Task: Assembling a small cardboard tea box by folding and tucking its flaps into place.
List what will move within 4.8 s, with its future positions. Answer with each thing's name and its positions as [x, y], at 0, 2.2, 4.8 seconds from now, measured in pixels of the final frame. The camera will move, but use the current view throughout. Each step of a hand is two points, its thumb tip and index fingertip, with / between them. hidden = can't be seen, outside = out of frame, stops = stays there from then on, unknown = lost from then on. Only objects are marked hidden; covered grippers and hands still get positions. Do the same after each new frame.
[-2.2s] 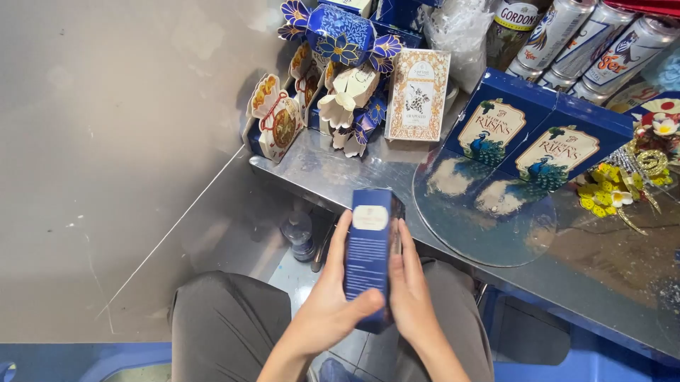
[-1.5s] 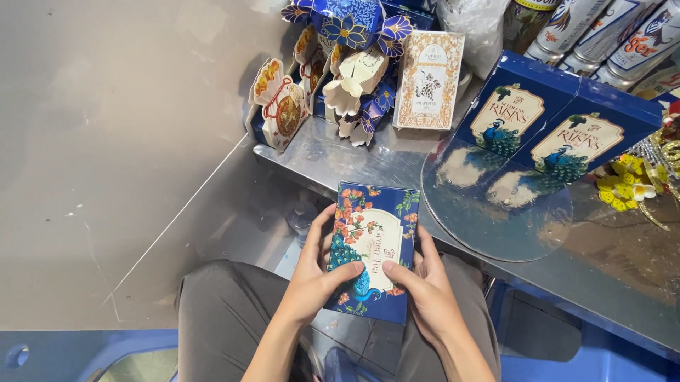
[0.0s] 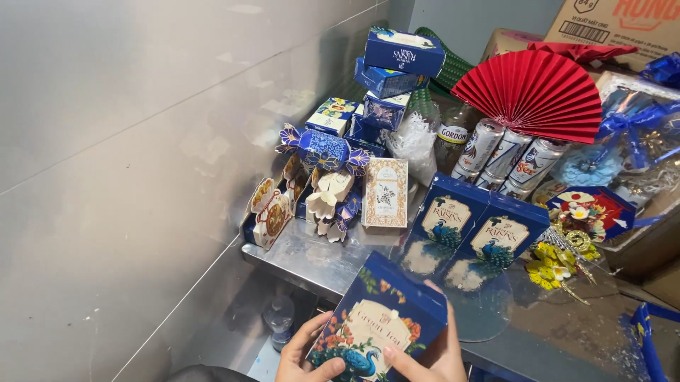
blue floral Green Tea box: [377, 324] [523, 166] [488, 183]
left hand: [344, 356]/[334, 315] [455, 300]/[434, 289] [318, 234]/[337, 227]
right hand: [386, 339]/[425, 286] [506, 211]/[549, 207] [521, 190]/[543, 171]

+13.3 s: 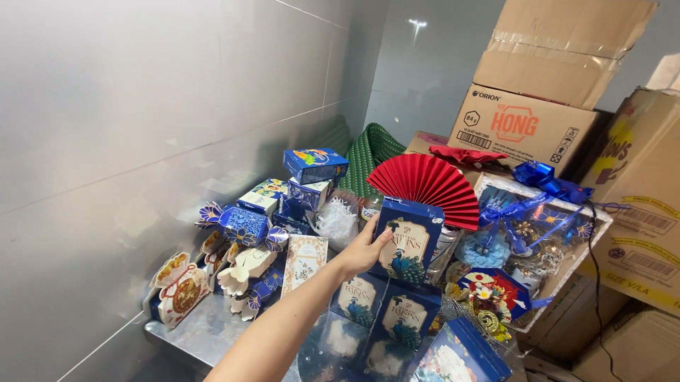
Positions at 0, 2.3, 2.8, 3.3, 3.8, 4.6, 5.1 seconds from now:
blue peacock raisins box: [407, 240] [416, 248] [390, 235] [283, 306] outside outside outside
left hand: [391, 229]/[383, 213] [404, 257]/[389, 216] [385, 245]/[365, 218] [275, 321]/[261, 275] outside outside outside

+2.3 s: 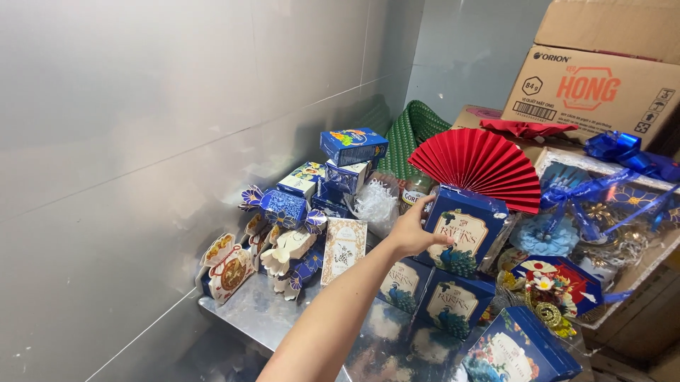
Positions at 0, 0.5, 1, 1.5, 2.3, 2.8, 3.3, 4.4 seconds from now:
blue peacock raisins box: [463, 230] [434, 216] [320, 287] [315, 373] outside outside outside outside
left hand: [450, 240]/[432, 196] [428, 226]/[406, 198] [312, 302]/[298, 255] outside/[282, 369] outside outside outside outside

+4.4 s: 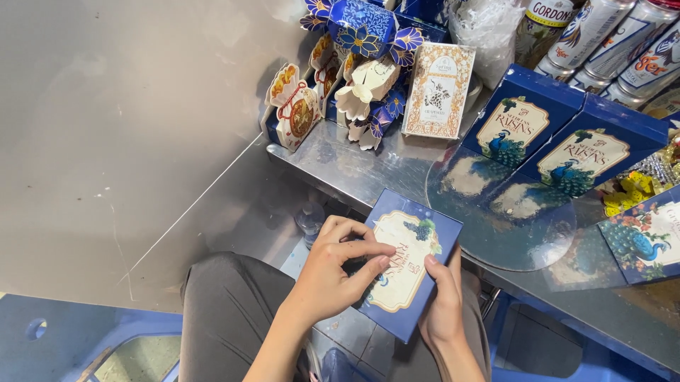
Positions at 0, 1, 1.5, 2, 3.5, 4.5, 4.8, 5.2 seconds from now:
blue peacock raisins box: [403, 262] [405, 259] [404, 255] [407, 255] [407, 257] [424, 249] stops
left hand: [389, 260]/[397, 251] [391, 263]/[392, 254] [393, 263]/[390, 255] [393, 257]/[395, 263] [382, 251]/[388, 253] [404, 258]/[401, 258] stops
right hand: [431, 258]/[441, 226] [431, 255]/[447, 224] [420, 255]/[457, 227] [415, 258]/[463, 232] [419, 265]/[447, 234] [426, 280]/[466, 243] [423, 281]/[466, 246] [420, 283]/[467, 249]

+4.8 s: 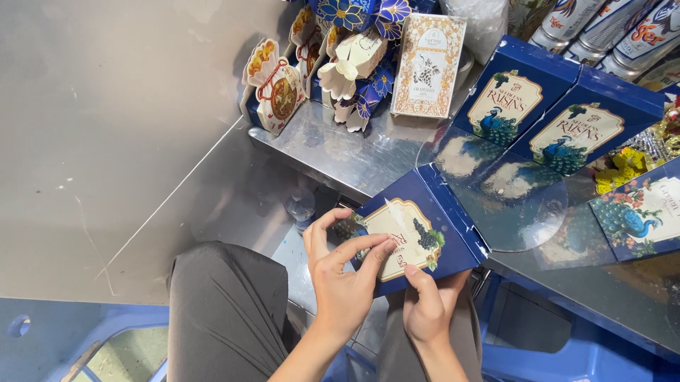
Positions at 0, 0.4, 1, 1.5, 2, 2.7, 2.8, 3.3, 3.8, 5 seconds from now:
blue peacock raisins box: [413, 231] [416, 231] [412, 229] [415, 230] [412, 237] [400, 252] [400, 253] [397, 254] [393, 256] [390, 258]
left hand: [389, 240]/[388, 238] [392, 241]/[392, 242] [387, 240]/[385, 239] [390, 240]/[389, 240] [396, 241]/[396, 239] [389, 249]/[389, 249] [389, 251]/[390, 251] [389, 250]/[389, 249] [386, 254]/[382, 246] [384, 253]/[374, 253]
right hand: [412, 266]/[456, 230] [409, 268]/[457, 232] [406, 265]/[453, 230] [407, 266]/[457, 234] [421, 258]/[459, 220] [413, 257]/[437, 223] [414, 257]/[437, 224] [411, 255]/[432, 223] [408, 258]/[428, 225] [405, 258]/[422, 226]

